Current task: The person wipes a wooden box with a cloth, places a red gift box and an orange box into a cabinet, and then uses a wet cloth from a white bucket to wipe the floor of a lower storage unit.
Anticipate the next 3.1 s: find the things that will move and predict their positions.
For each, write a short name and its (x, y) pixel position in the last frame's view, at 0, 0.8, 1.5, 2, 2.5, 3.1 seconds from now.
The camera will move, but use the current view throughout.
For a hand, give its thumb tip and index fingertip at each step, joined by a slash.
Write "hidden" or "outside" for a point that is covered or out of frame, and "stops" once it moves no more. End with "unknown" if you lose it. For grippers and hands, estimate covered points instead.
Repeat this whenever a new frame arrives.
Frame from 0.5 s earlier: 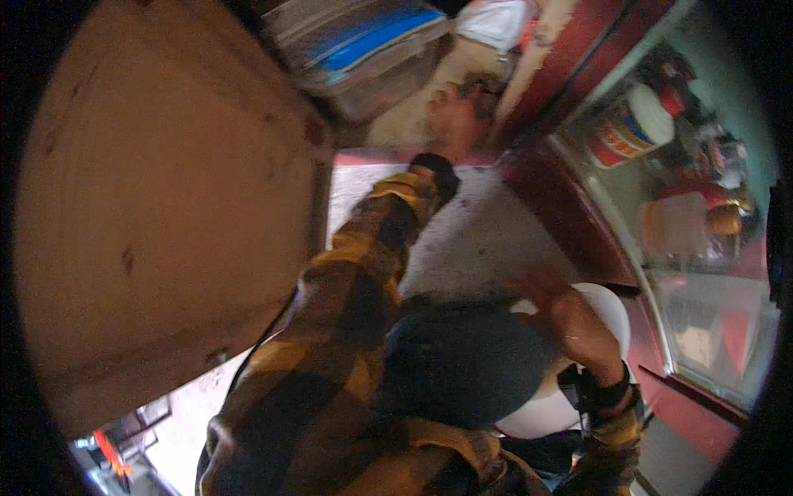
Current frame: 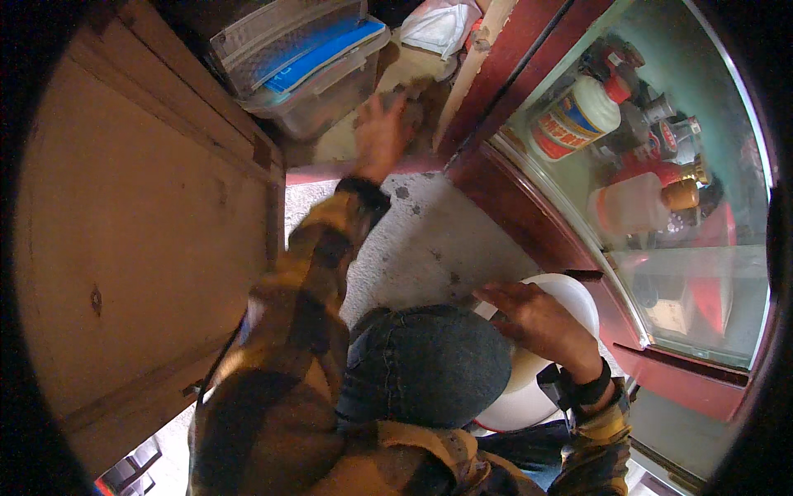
dirty gray-brown cloth: (404, 109) (403, 128) (374, 131) (316, 175) (418, 202) (395, 198)
white basin with red rim: (535, 353) (535, 353) (535, 353) (535, 353) (518, 337) (552, 361)
left hand: (408, 125)/(404, 96) (418, 142)/(403, 125) (379, 157)/(367, 129) (318, 172)/(299, 167) (424, 194)/(418, 183) (397, 183)/(394, 166)
right hand: (496, 327)/(482, 292) (490, 330)/(473, 305) (528, 363)/(521, 329) (573, 349)/(574, 317) (570, 357)/(574, 340) (586, 389)/(594, 373)

